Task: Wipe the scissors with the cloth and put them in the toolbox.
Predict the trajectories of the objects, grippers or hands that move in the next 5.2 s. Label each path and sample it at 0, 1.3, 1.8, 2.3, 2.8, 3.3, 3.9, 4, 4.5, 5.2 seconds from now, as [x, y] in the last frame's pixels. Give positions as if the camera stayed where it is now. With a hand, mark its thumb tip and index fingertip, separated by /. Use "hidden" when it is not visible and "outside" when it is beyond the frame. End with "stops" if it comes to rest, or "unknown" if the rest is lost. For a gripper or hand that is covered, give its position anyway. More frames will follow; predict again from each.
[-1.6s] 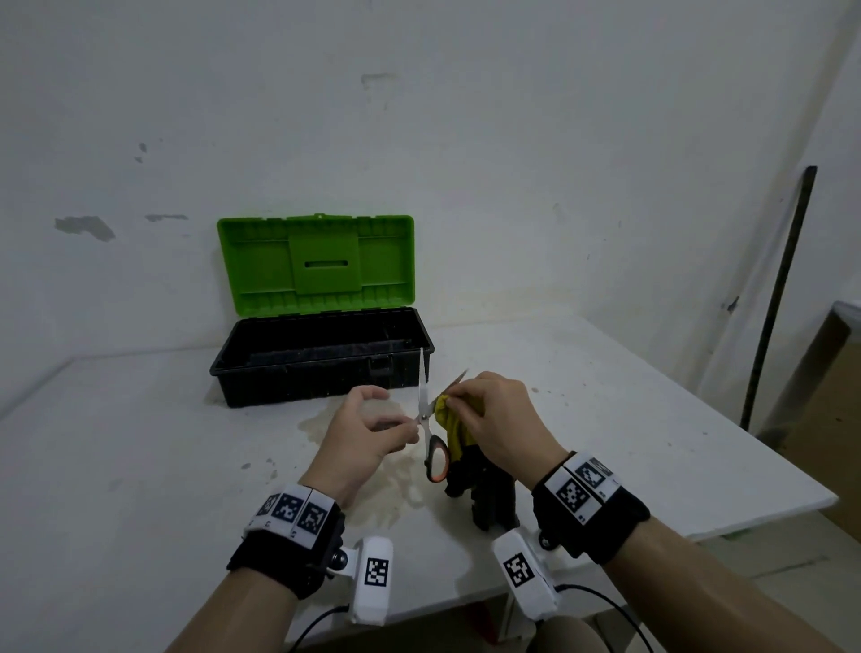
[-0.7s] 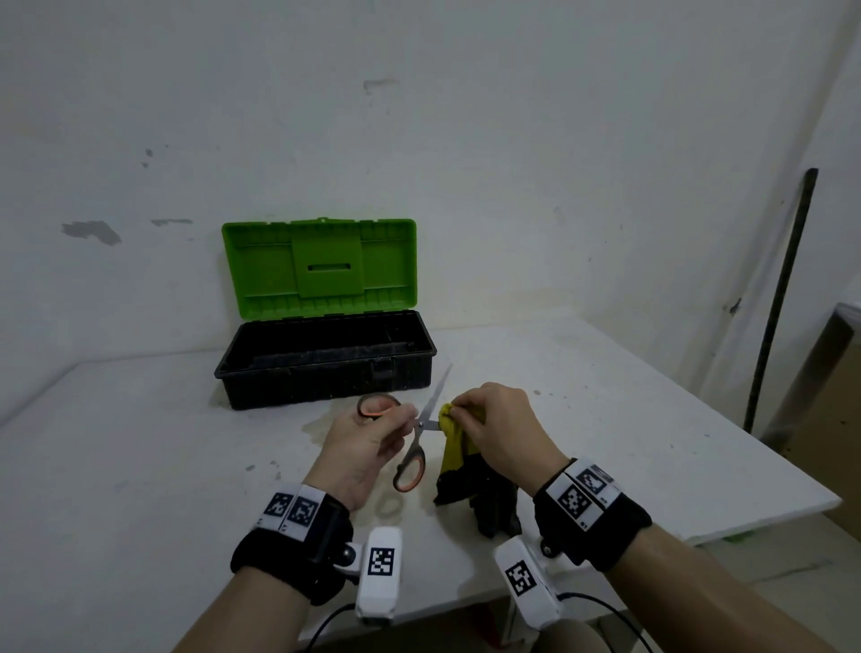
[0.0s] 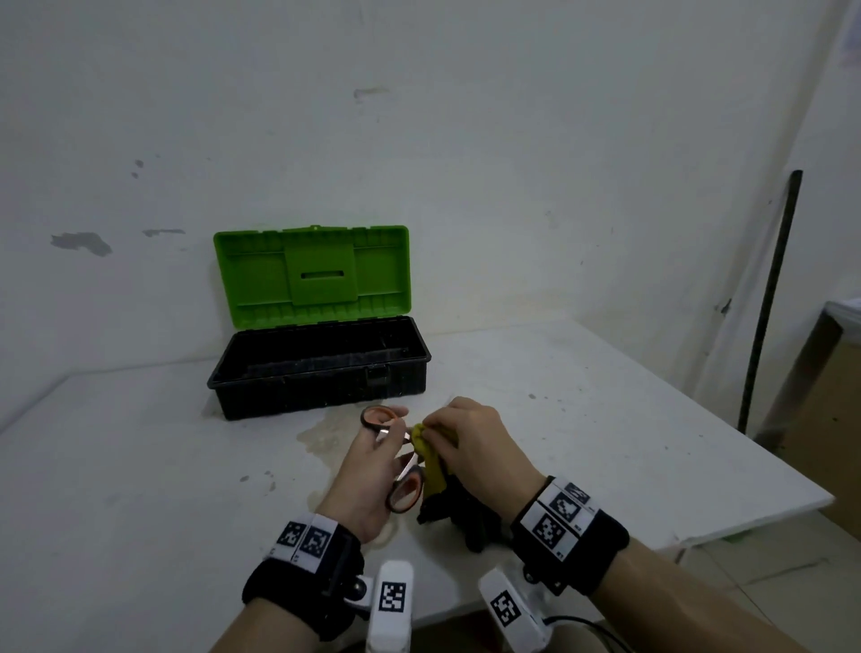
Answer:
yellow and black cloth: [448, 495] [456, 475] [463, 456] [468, 452] [468, 450] [464, 466] [461, 484] [468, 467] [452, 500] [451, 508]
left hand: [401, 417]/[411, 412] [402, 417]/[417, 449] [404, 416]/[413, 445] [403, 415]/[410, 445] [401, 413]/[410, 443] [401, 414]/[410, 440] [410, 416]/[419, 446] [405, 420]/[415, 451] [387, 410]/[426, 425] [388, 419]/[420, 435]
right hand: [423, 428]/[422, 434] [429, 417]/[420, 421] [445, 390]/[435, 395] [456, 385]/[447, 386] [454, 383]/[445, 385] [438, 400]/[432, 404] [434, 413]/[427, 416] [452, 397]/[443, 401] [422, 424]/[417, 425] [419, 433]/[414, 433]

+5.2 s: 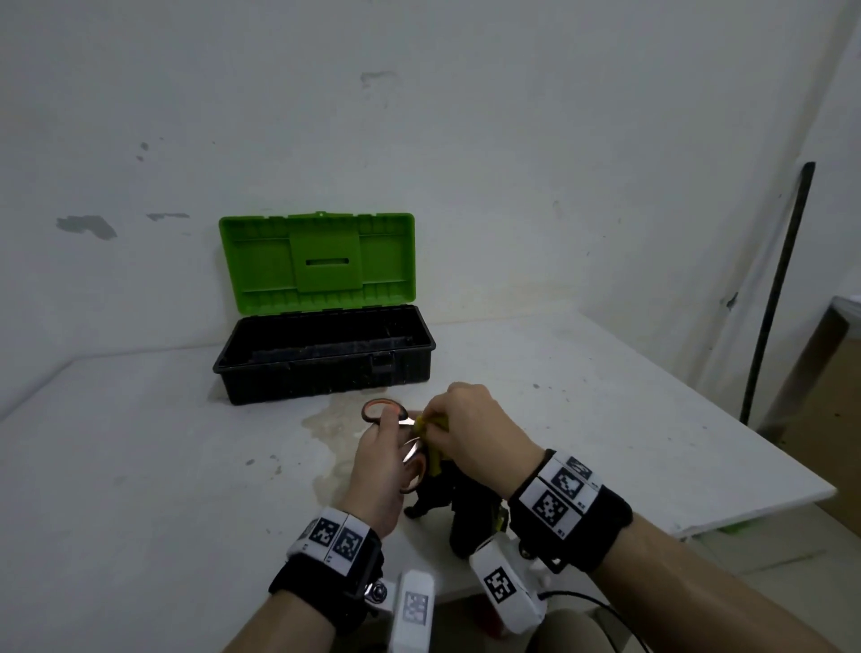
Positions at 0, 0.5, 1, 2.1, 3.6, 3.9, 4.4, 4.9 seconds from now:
orange-and-black handled scissors: [412, 436] [404, 436] [402, 434] [401, 428] [406, 417] [393, 387] [403, 379] [424, 359]
yellow and black cloth: [456, 493] [448, 500] [451, 505] [454, 507] [462, 492] [502, 448] [483, 432] [502, 405]
left hand: [394, 405]/[426, 422] [390, 411]/[413, 423] [399, 409]/[419, 427] [395, 400]/[422, 424] [379, 400]/[399, 414] [360, 372]/[386, 387] [379, 368]/[398, 377] [388, 354]/[418, 365]
right hand: [425, 419]/[420, 419] [420, 425]/[416, 427] [406, 424]/[392, 428] [411, 438]/[403, 446] [444, 424]/[436, 429] [495, 374]/[493, 374] [471, 391]/[476, 385] [419, 382]/[419, 407]

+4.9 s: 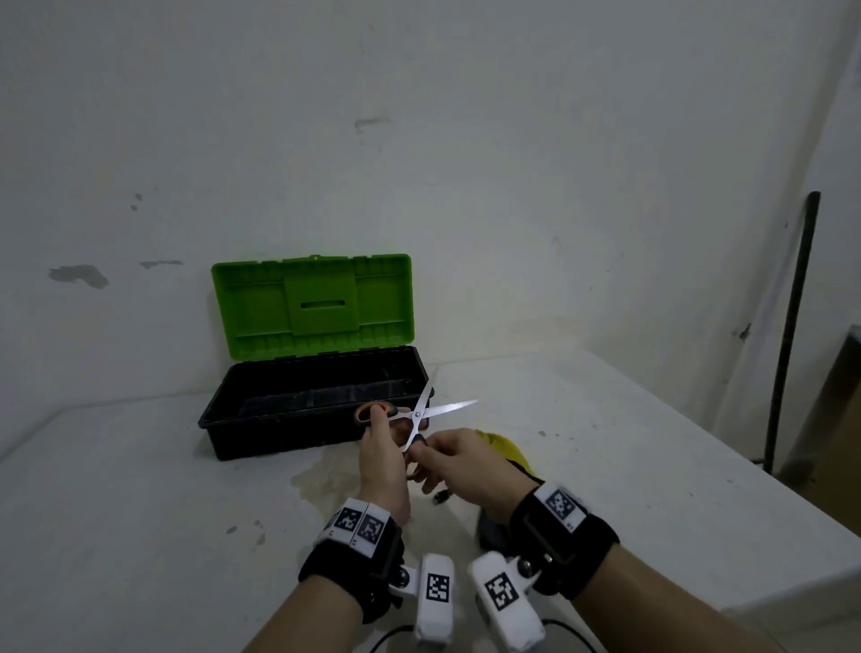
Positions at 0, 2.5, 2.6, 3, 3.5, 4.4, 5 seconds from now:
black toolbox with green lid: [318, 355] [318, 355] [318, 355] [318, 355] [323, 355] [320, 382] [321, 391]
left hand: [378, 408]/[412, 419] [208, 400]/[228, 406] [208, 401]/[227, 406] [198, 379]/[208, 394] [215, 298]/[197, 298] [209, 353]/[202, 355] [213, 418]/[204, 417]

